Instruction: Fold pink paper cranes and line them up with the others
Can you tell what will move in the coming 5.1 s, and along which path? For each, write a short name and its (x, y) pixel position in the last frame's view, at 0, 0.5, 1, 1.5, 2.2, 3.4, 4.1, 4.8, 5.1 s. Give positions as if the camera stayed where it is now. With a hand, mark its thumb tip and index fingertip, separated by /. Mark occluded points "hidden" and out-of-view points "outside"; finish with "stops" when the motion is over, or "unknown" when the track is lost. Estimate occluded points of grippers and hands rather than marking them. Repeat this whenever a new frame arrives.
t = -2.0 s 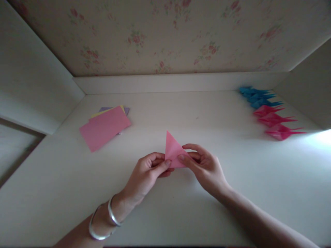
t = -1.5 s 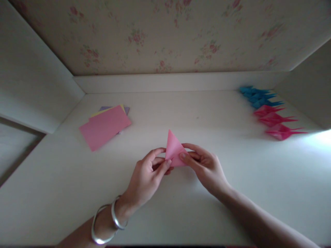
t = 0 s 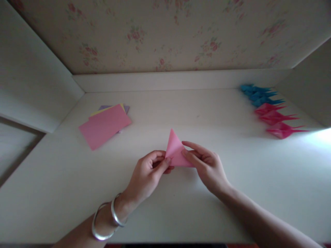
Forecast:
left hand: (172, 159)/(173, 159) (172, 160)/(173, 155) (176, 162)/(178, 162) (174, 161)/(175, 165) stops
right hand: (184, 152)/(180, 143) (183, 152)/(180, 146) (184, 153)/(179, 148) (183, 154)/(178, 149) (182, 154)/(177, 147) (181, 155)/(177, 148) (181, 155)/(176, 150) (173, 168)/(172, 150) (173, 166)/(172, 150)

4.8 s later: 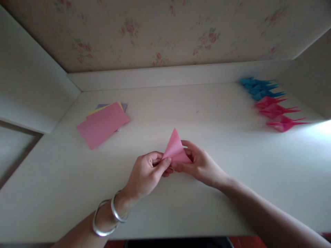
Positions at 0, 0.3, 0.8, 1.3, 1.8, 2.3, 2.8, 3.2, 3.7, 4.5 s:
folded pink origami paper: (176, 149) (175, 149) (173, 149) (176, 156) (174, 155) (174, 156) (175, 154) (174, 153) (173, 154) (173, 151)
left hand: (173, 159)/(173, 165) (173, 158)/(174, 163) (172, 156)/(172, 160) (182, 170)/(181, 171) (181, 167)/(180, 168) (180, 167)/(180, 171) (181, 169)/(180, 173) (180, 170)/(178, 173) (182, 166)/(181, 178) (178, 162)/(178, 171)
right hand: (172, 165)/(171, 147) (173, 163)/(171, 147) (176, 160)/(175, 145) (182, 155)/(186, 157) (184, 150)/(188, 157) (186, 149)/(188, 155) (186, 148)/(188, 152) (184, 149)/(186, 153) (183, 150)/(185, 154) (183, 149)/(187, 148)

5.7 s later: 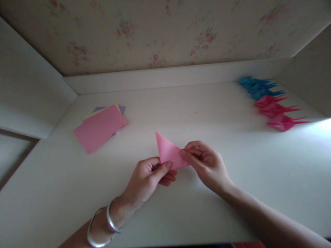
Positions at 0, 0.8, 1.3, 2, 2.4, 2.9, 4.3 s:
right hand: (181, 152)/(185, 153) (177, 162)/(183, 147) (176, 163)/(179, 145) (183, 153)/(183, 146) (182, 154)/(179, 154) (183, 152)/(178, 151) (181, 160)/(179, 143)

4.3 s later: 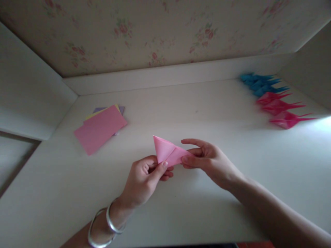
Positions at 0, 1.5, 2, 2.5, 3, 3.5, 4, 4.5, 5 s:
folded pink origami paper: (170, 152) (175, 160) (177, 168) (178, 168) (177, 163) (174, 160) (174, 157) (177, 163) (178, 160)
left hand: (170, 163)/(173, 165) (167, 156)/(168, 162) (169, 161)/(168, 169) (168, 157)/(166, 170) (166, 156)/(166, 165) (170, 160)/(172, 154) (180, 172)/(171, 146) (180, 174)/(178, 155) (179, 176)/(175, 148)
right hand: (182, 160)/(180, 143) (188, 159)/(180, 146) (191, 173)/(174, 156) (189, 177)/(171, 160) (185, 164)/(175, 161) (179, 163)/(174, 155) (179, 166)/(172, 151) (181, 161)/(177, 148) (186, 167)/(178, 150)

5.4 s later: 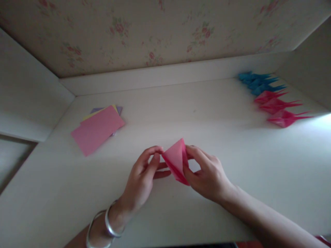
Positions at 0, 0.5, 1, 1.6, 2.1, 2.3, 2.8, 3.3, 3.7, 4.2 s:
folded pink origami paper: (177, 160) (184, 169) (188, 175) (186, 175) (178, 170) (176, 172) (176, 172) (175, 170) (170, 173) (174, 188)
left hand: (161, 155)/(164, 149) (168, 158)/(170, 158) (171, 164)/(172, 162) (174, 163)/(178, 162) (168, 158)/(170, 156) (166, 158)/(167, 157) (164, 158)/(163, 150) (169, 160)/(175, 162) (162, 154)/(165, 161) (168, 161)/(168, 173)
right hand: (185, 161)/(178, 153) (184, 162)/(178, 161) (184, 163)/(178, 157) (183, 164)/(178, 152) (185, 166)/(174, 149) (186, 150)/(175, 148) (180, 154)/(173, 155) (180, 153)/(177, 152) (176, 158)/(174, 157) (171, 164)/(181, 180)

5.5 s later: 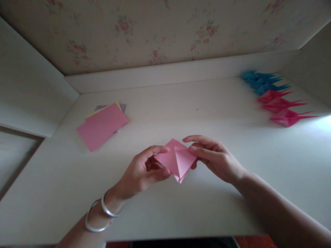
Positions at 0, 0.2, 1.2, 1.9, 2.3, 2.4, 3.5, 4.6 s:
folded pink origami paper: (176, 159) (176, 160) (174, 156) (173, 155) (172, 154) (172, 153) (170, 162) (172, 161)
left hand: (170, 174)/(169, 152) (168, 168)/(169, 154) (168, 160)/(170, 147) (170, 164)/(169, 147) (170, 165)/(171, 150) (171, 167)/(172, 149) (173, 170)/(178, 161) (171, 156)/(179, 159)
right hand: (191, 148)/(184, 143) (190, 161)/(181, 152) (184, 165)/(176, 151) (181, 164)/(175, 152) (180, 160)/(175, 152) (180, 162)/(174, 152) (182, 172)/(175, 163) (178, 156)/(179, 164)

